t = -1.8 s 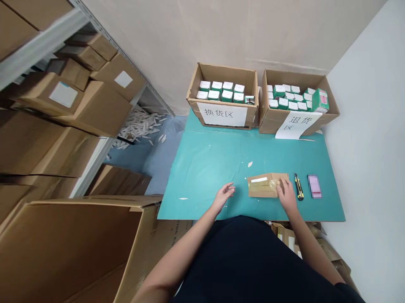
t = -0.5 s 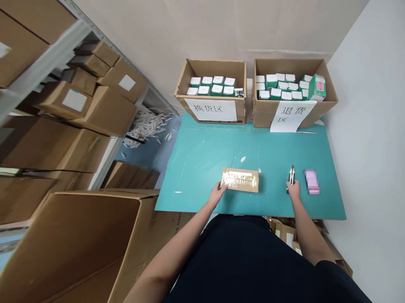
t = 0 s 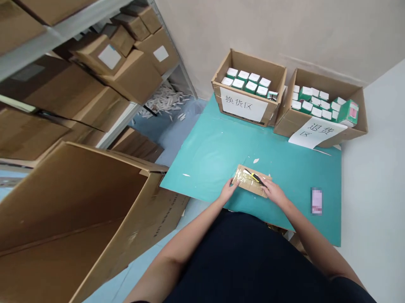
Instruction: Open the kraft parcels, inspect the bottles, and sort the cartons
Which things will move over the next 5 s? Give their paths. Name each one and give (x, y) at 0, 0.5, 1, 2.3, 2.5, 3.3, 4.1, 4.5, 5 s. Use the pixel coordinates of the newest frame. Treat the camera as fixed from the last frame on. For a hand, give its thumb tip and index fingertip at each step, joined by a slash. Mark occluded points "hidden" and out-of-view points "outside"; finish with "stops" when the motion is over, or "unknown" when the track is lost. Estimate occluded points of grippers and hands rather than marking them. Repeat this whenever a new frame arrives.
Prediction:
yellow and black utility knife: (258, 179) (251, 179) (250, 178) (253, 179) (253, 180) (278, 192) (291, 200) (279, 197) (278, 196)
left hand: (239, 181)/(237, 178) (239, 181)/(238, 178) (240, 180)/(238, 177) (238, 179)/(238, 175) (238, 179)/(238, 176) (237, 179)/(239, 178) (245, 185)/(244, 168) (241, 191)/(252, 174) (243, 190)/(253, 173)
right hand: (261, 187)/(256, 175) (257, 184)/(248, 177) (259, 183)/(247, 177) (263, 184)/(249, 179) (265, 185)/(252, 180) (292, 197)/(274, 190) (291, 209)/(290, 197) (277, 204)/(278, 193) (276, 203)/(277, 192)

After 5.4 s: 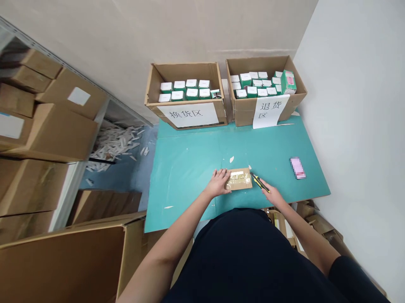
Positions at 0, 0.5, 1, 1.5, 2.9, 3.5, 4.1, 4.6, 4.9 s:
yellow and black utility knife: (261, 183) (261, 185) (260, 188) (261, 190) (244, 155) (260, 172) (267, 186) stops
left hand: (230, 192)/(231, 172) (231, 191)/(232, 172) (230, 192)/(231, 172) (230, 191)/(231, 172) (228, 183)/(226, 174) (229, 188)/(222, 174) (231, 196)/(236, 173) stops
right hand: (263, 189)/(259, 179) (263, 192)/(259, 180) (263, 195)/(259, 183) (264, 198)/(259, 186) (243, 159)/(243, 156) (258, 175)/(258, 171) (265, 192)/(265, 183) stops

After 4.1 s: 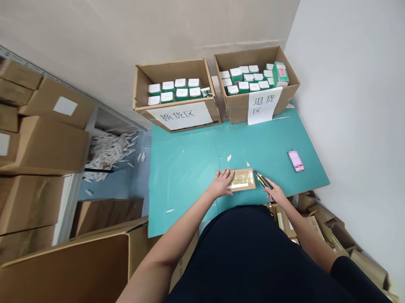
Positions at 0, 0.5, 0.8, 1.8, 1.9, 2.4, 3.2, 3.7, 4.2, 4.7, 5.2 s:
small taped kraft parcel: (239, 180) (239, 180) (239, 180) (238, 181) (239, 179) (239, 179) (236, 181) (234, 170) (235, 172) (238, 182) (237, 181)
yellow and black utility knife: (265, 182) (265, 181) (264, 182) (266, 188) (264, 193) (274, 180) (271, 169) (271, 172) (271, 172) (272, 171) (263, 165)
left hand: (231, 194)/(234, 171) (233, 192)/(235, 172) (233, 192)/(234, 172) (233, 192)/(234, 172) (232, 192)/(233, 172) (234, 192)/(233, 171) (212, 173)/(219, 178) (219, 169)/(218, 165) (224, 178)/(218, 171) (223, 187)/(222, 183) (224, 187)/(223, 183)
right hand: (264, 188)/(264, 178) (266, 187)/(264, 177) (266, 189)/(263, 178) (266, 194)/(264, 184) (265, 198)/(263, 188) (273, 188)/(274, 179) (268, 172)/(272, 167) (252, 162)/(250, 160) (252, 170)/(252, 166) (269, 178)/(273, 173) (263, 173)/(264, 166)

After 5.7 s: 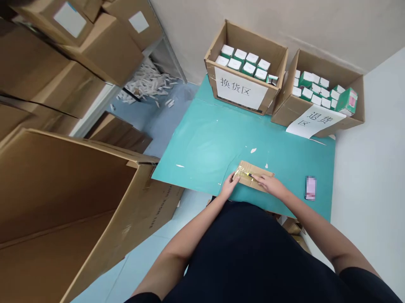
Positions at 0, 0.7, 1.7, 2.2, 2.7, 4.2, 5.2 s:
yellow and black utility knife: (254, 177) (252, 176) (268, 182) (276, 185) (291, 193) (275, 185) (262, 182)

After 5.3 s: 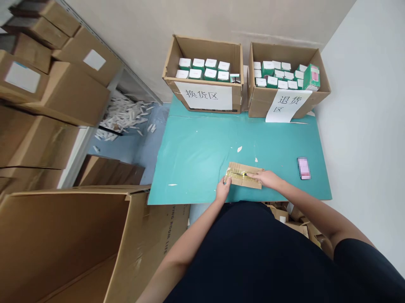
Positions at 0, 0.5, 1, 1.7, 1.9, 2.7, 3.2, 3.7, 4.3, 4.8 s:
small taped kraft parcel: (245, 176) (247, 179) (251, 180) (251, 177) (251, 177) (251, 176) (251, 175) (252, 176) (251, 176) (251, 170)
yellow and black utility knife: (251, 175) (272, 186) (279, 187) (270, 185) (269, 186) (268, 192) (268, 193) (269, 186) (268, 194) (270, 184)
left hand: (230, 177)/(230, 176) (232, 178)/(226, 168) (244, 187)/(247, 170) (244, 187)/(249, 167) (245, 187)/(248, 168) (245, 186)/(248, 167) (245, 186)/(249, 167) (245, 186)/(249, 167) (245, 186)/(249, 167) (248, 180)/(246, 162)
right hand: (258, 178)/(247, 175) (279, 189)/(266, 185) (284, 193)/(277, 183) (273, 194)/(268, 178) (271, 196)/(268, 181) (268, 202)/(268, 187) (269, 205)/(268, 191) (269, 195)/(268, 182) (270, 205)/(269, 191) (269, 186)/(272, 182)

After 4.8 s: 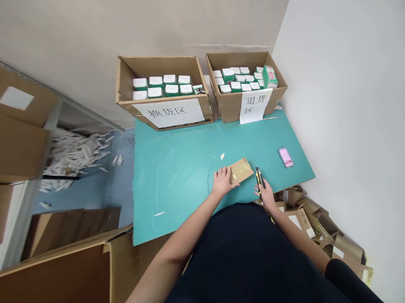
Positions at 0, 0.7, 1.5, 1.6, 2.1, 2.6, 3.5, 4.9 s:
yellow and black utility knife: (259, 180) (257, 162) (258, 167) (258, 174) (260, 180) (260, 181) (261, 188) (261, 161)
left hand: (238, 183)/(231, 166) (227, 169)/(226, 159) (229, 193)/(231, 170) (230, 192)/(232, 169) (230, 190)/(231, 170) (230, 189)/(231, 170) (229, 189)/(231, 170) (226, 191)/(230, 184)
right hand: (258, 182)/(261, 177) (255, 165)/(257, 161) (257, 172)/(258, 164) (259, 179)/(258, 171) (261, 184)/(259, 176) (262, 187)/(259, 177) (263, 195)/(259, 185) (255, 165)/(255, 158)

